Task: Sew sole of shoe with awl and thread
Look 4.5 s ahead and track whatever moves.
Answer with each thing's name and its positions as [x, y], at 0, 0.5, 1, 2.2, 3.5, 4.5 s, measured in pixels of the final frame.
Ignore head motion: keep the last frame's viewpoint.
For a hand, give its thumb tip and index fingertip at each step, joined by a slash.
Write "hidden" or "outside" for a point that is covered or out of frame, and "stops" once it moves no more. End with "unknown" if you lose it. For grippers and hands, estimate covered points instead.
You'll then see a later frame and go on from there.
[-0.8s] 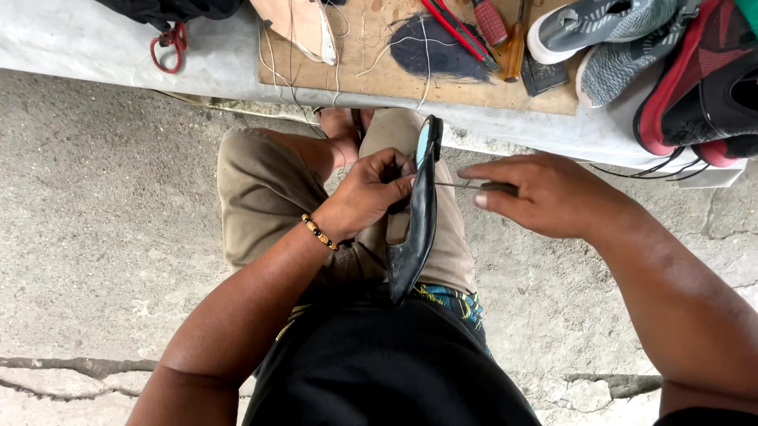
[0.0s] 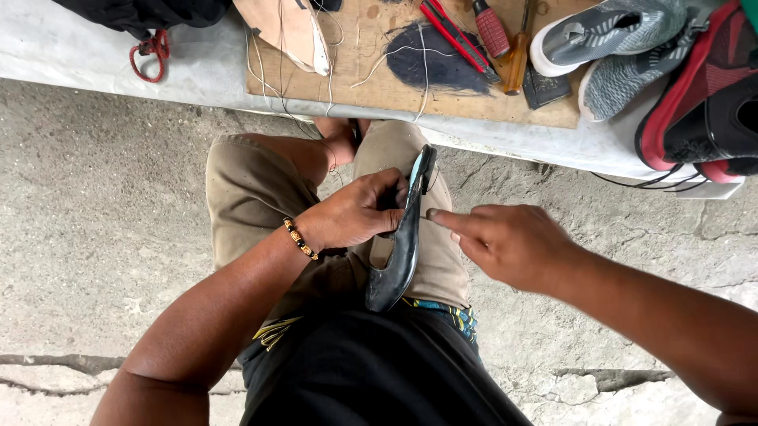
black leather flat shoe: [403, 234] [407, 229] [418, 228] [393, 227] [386, 227] [386, 228]
wooden-handled metal tool: [448, 222] [459, 211] [449, 206] [480, 9] [461, 39] [461, 39]
red-handled awl: [490, 28] [490, 28] [490, 28] hidden [454, 216] [445, 212]
left hand: [416, 215]/[405, 207] [404, 194]/[404, 199] [426, 201]/[413, 197] [402, 227]/[377, 218] [386, 221]/[382, 187] [383, 224]/[381, 190]
right hand: [465, 233]/[430, 210] [460, 212]/[443, 203] [428, 207]/[440, 222] [459, 26]/[479, 26] [446, 220]/[432, 200] [427, 216]/[425, 199]

